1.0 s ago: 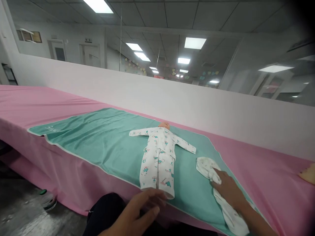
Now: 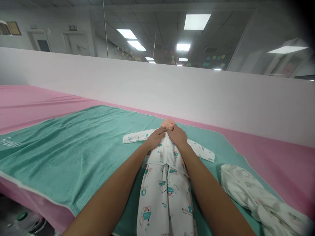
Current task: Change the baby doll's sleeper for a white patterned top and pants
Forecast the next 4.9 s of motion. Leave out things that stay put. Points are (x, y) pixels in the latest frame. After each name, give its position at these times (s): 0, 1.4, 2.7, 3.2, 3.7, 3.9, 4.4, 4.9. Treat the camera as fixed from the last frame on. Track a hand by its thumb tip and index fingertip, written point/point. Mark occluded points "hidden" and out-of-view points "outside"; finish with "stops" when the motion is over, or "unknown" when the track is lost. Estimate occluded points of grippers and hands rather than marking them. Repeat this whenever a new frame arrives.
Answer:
left hand: (166, 133)/(171, 129) (167, 138)/(172, 138) (170, 142)/(169, 142) (172, 149)/(172, 148) (168, 145)/(167, 147) (168, 145)/(167, 147) (171, 144)/(169, 149) (174, 143)/(172, 148)
right hand: (169, 129)/(171, 130) (174, 142)/(177, 147) (168, 154)/(172, 156) (169, 155)/(172, 157) (164, 151)/(169, 151) (162, 151)/(168, 151) (169, 151)/(170, 154) (173, 151)/(175, 159)

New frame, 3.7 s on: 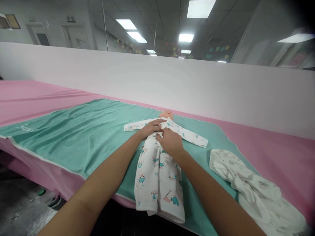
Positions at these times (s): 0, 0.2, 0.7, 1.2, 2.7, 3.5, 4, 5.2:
baby doll with white cloth body: (164, 128) (164, 128) (164, 128) (164, 128) (164, 128) (164, 128) (164, 128) (173, 124)
baby top with teal cartoon print: (162, 133) (164, 133) (165, 133) (164, 135) (185, 140) (182, 142) (149, 129) (153, 137)
left hand: (162, 130)/(161, 132) (162, 130)/(161, 131) (165, 129)/(163, 133) (167, 127)/(166, 133) (167, 129)/(161, 129) (142, 121)/(141, 117) (145, 123)/(147, 122) (140, 127)/(143, 124)
right hand: (159, 135)/(164, 136) (157, 135)/(163, 135) (163, 135)/(164, 138) (166, 135)/(168, 141) unknown

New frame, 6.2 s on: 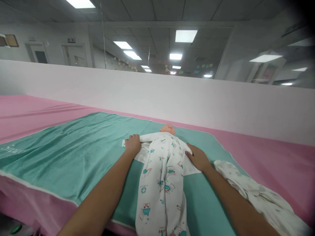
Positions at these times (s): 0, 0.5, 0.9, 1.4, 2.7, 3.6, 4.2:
baby doll with white cloth body: (165, 142) (165, 142) (163, 141) (155, 139) (159, 140) (162, 144) (162, 144)
baby top with teal cartoon print: (186, 158) (182, 157) (182, 159) (181, 159) (180, 162) (188, 163) (188, 163)
baby pants with teal cartoon print: (163, 184) (163, 184) (163, 184) (163, 184) (163, 184) (158, 187) (164, 194)
left hand: (139, 140)/(138, 139) (149, 138)/(150, 133) (184, 150)/(182, 142) (174, 151)/(176, 144) (183, 146)/(180, 139) (151, 158)/(152, 143) (153, 154)/(149, 155)
right hand: (186, 148)/(186, 143) (201, 151)/(207, 155) (203, 155)/(205, 154) (209, 156)/(206, 151) (210, 150)/(210, 148) (173, 157)/(176, 148) (181, 154)/(185, 158)

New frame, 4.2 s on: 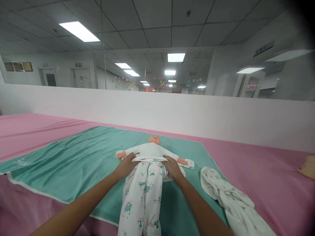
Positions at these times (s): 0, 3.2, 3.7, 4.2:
baby pants with teal cartoon print: (144, 193) (108, 215) (120, 191) (120, 191)
left hand: (139, 161)/(136, 163) (114, 183)/(117, 178) (140, 162)/(142, 157) (146, 161)/(146, 159)
right hand: (163, 161)/(166, 164) outside (165, 149)/(167, 148) (154, 143)/(153, 147)

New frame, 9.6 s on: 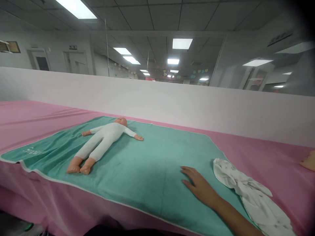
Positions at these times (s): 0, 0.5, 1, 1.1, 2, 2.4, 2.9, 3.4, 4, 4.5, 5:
white baby top with faint pattern: (230, 175) (238, 170) (211, 166) (196, 148) (150, 134) (154, 133) (165, 141) (177, 149) (173, 153) (177, 160) (176, 191)
white baby pants with faint pattern: (262, 210) (279, 230) (228, 191) (203, 176) (198, 179) (224, 179) (241, 185) stops
right hand: (184, 179)/(180, 170) (244, 183)/(248, 185) (208, 140)/(210, 147) (206, 125)/(203, 130) (185, 172)/(180, 167) (226, 172)/(224, 171) (178, 154)/(175, 150) (196, 140)/(195, 139) (167, 168)/(162, 165) (179, 147)/(174, 133) (214, 152)/(217, 151)

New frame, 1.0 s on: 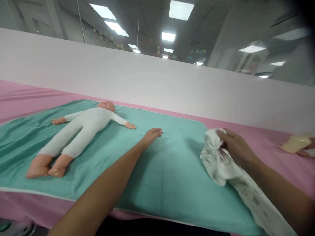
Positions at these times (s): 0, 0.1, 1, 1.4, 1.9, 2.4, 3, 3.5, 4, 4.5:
white baby top with faint pattern: (218, 159) (205, 140) (144, 123) (150, 122) (163, 131) (177, 140) (174, 146) (185, 159) outside (187, 177)
white baby pants with faint pattern: (256, 200) (231, 187) (203, 174) (225, 169) (241, 174) stops
left hand: (162, 131)/(162, 130) (162, 130)/(165, 129) (138, 119)/(144, 116) (141, 117)/(148, 115) unknown
right hand: (218, 131)/(218, 139) (222, 112)/(217, 118) (186, 165)/(181, 160) (227, 161)/(224, 161) (181, 147)/(175, 142) (201, 129)/(199, 129) (167, 164)/(162, 161) (189, 141)/(182, 123) unknown

